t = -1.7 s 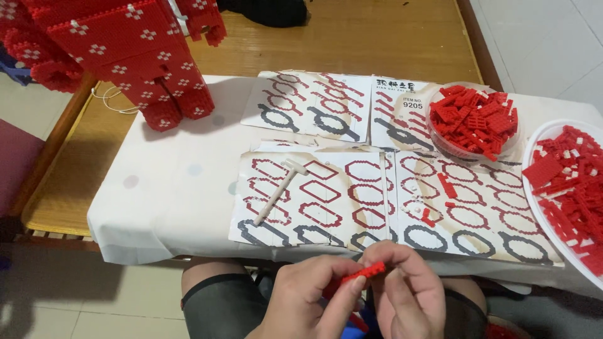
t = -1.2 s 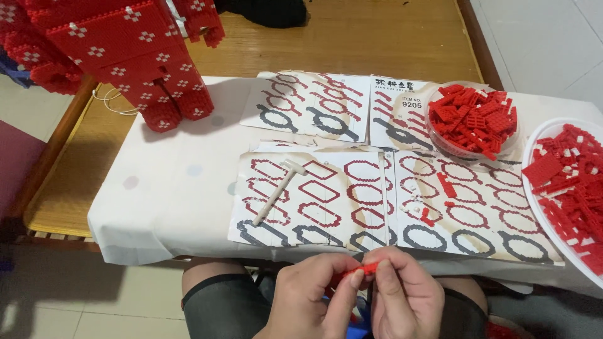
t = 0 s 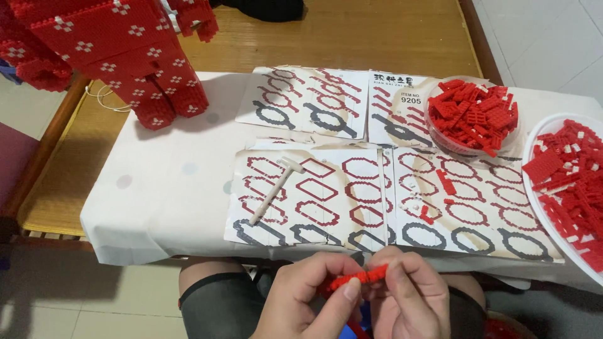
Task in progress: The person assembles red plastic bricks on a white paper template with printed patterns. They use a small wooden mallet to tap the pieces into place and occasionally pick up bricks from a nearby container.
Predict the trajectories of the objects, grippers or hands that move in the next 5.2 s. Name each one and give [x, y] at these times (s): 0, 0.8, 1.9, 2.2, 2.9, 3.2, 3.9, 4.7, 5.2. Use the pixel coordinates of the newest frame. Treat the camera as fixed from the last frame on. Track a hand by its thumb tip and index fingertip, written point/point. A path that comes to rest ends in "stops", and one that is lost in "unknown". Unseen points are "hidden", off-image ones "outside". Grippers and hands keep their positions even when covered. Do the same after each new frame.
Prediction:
L-shaped red brick assembly: [354, 279] [360, 302] [313, 242] [311, 229] [317, 207] [317, 207] [327, 199] stops
small red brick: hidden hidden hidden hidden [426, 228] [451, 225] hidden hidden hidden
left hand: [359, 286]/[361, 280] [382, 311]/[371, 296] [337, 209]/[329, 214] [337, 192]/[332, 194] [386, 236]/[390, 228] [395, 246]/[393, 230] [327, 195]/[331, 191] [328, 190]/[330, 188] [328, 193]/[329, 186]
right hand: [396, 269]/[376, 273] [415, 294]/[380, 290] [454, 226]/[451, 224] [455, 217]/[455, 217] [426, 234]/[429, 227] [449, 230]/[453, 224] [461, 221]/[462, 207] [441, 222]/[447, 201] [444, 218]/[448, 202]

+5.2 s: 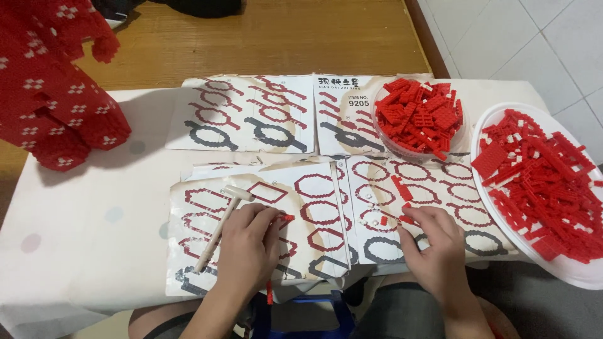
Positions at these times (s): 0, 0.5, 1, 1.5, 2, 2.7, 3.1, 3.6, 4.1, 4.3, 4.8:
L-shaped red brick assembly: [278, 226] [275, 226] [276, 225] [276, 227] [279, 224] [285, 218] [285, 218] [285, 219] [269, 236] [271, 232] [270, 229]
small wooden mallet: [220, 225] [220, 225] [220, 225] [220, 225] [220, 225] [220, 225] [220, 225] [220, 225] [241, 219] [286, 237] [293, 240]
small red brick: hidden hidden hidden [329, 231] [301, 217] [297, 214] [295, 214] [296, 216] hidden hidden hidden
left hand: [279, 221]/[279, 213] [278, 224]/[276, 209] [279, 224]/[275, 209] [280, 221]/[282, 214] [278, 224]/[282, 219] [275, 221]/[282, 218] [276, 223]/[282, 218] [275, 221]/[283, 217] [238, 248]/[236, 254] [279, 265]/[282, 274] [281, 275]/[275, 271]
right hand: [402, 227]/[405, 211] [403, 225]/[407, 210] [403, 222]/[403, 218] [331, 237]/[329, 233] [306, 219]/[301, 211] [302, 214]/[298, 211] [302, 212]/[298, 212] [305, 215]/[299, 214] [304, 218]/[300, 214] [306, 218]/[302, 216] [309, 217]/[305, 215]

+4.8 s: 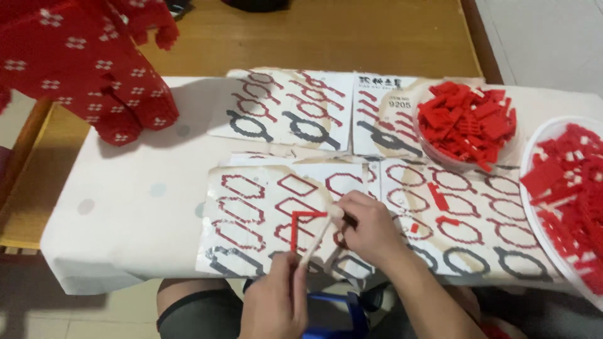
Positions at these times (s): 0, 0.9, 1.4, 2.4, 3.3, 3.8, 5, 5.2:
L-shaped red brick assembly: [297, 224] [298, 223] [298, 222] [305, 211] [304, 210] [308, 214] stops
small wooden mallet: [318, 237] [313, 237] [308, 237] [259, 199] stops
left hand: [304, 270]/[298, 265] [301, 264]/[295, 266] [298, 263]/[291, 265] [298, 206]/[302, 210] [290, 212]/[297, 200] [292, 240]/[294, 217] [301, 243]/[308, 214] [301, 241]/[311, 213]
right hand: [336, 216]/[333, 214] [337, 220]/[329, 214] [335, 220]/[329, 211] [324, 227]/[320, 208] [339, 206]/[337, 203] [328, 226]/[331, 206] [325, 217]/[325, 209] [326, 216]/[324, 208]

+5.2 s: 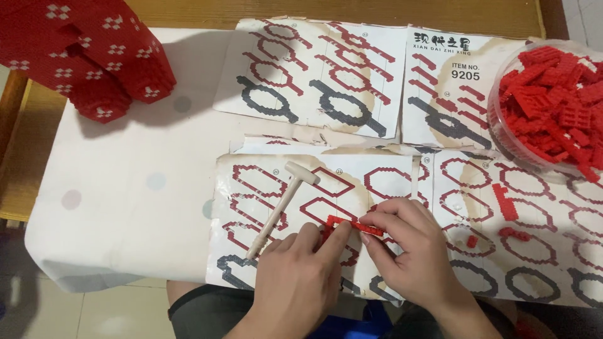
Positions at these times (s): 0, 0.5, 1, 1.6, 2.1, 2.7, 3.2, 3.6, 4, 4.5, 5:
left hand: [331, 256]/[346, 224] [332, 260]/[352, 226] [339, 255]/[359, 226] [337, 255]/[358, 226] [338, 257]/[359, 227] [337, 257]/[359, 226] [336, 253]/[360, 229] [335, 256]/[360, 229] [334, 258]/[360, 229] [335, 256]/[360, 229] [326, 251]/[336, 217]
right hand: [365, 230]/[363, 218] [368, 231]/[363, 219] [373, 234]/[366, 220] [375, 237]/[375, 228] [382, 237]/[381, 234] stops

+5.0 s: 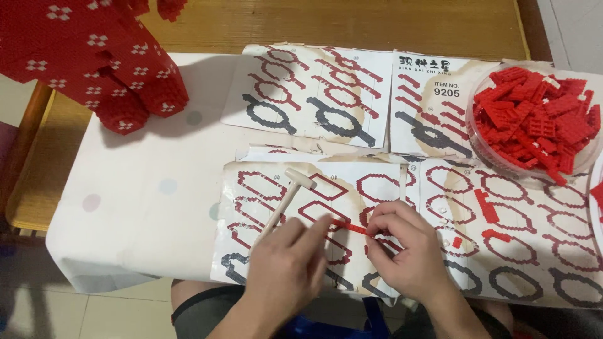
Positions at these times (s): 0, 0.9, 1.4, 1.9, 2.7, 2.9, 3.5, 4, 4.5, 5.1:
L-shaped red brick assembly: [345, 226] [355, 234] [360, 302] [324, 287] [318, 245] [320, 243] [325, 240] [328, 232] [334, 225] [330, 217]
small red brick: [457, 242] [457, 242] [457, 242] [457, 242] [457, 241] [460, 242] [365, 228] [357, 220] [358, 216] [360, 216]
left hand: [321, 247]/[329, 214] [355, 242]/[351, 219] [387, 311]/[379, 306] [345, 254]/[352, 258] [347, 215]/[347, 210] [344, 215]/[342, 206] [345, 215]/[343, 210] [344, 216]/[343, 209] [344, 215]/[343, 209] [344, 221]/[339, 203]
right hand: [372, 236]/[369, 232] [368, 237]/[364, 231] [398, 292]/[385, 288] [423, 269]/[414, 265] [462, 251]/[461, 234] [460, 247]/[468, 238] [362, 234]/[368, 227] [356, 222]/[360, 210] stops

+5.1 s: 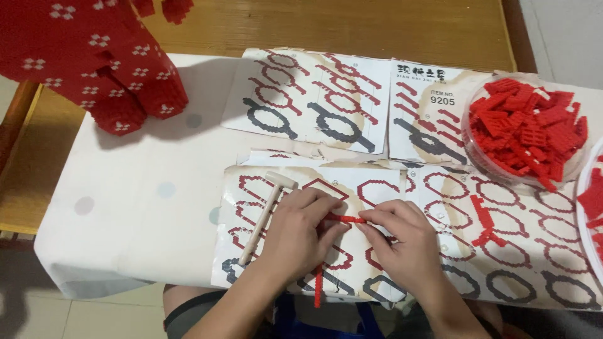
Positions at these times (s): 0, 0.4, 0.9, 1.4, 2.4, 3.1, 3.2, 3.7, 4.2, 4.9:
left hand: [346, 225]/[341, 207] [316, 238]/[328, 220] [326, 230]/[326, 218] [328, 229]/[322, 226] [329, 229]/[324, 220] [327, 231]/[324, 221] [328, 230]/[323, 223] [327, 233]/[324, 218] [328, 232]/[331, 220] [331, 238]/[341, 217]

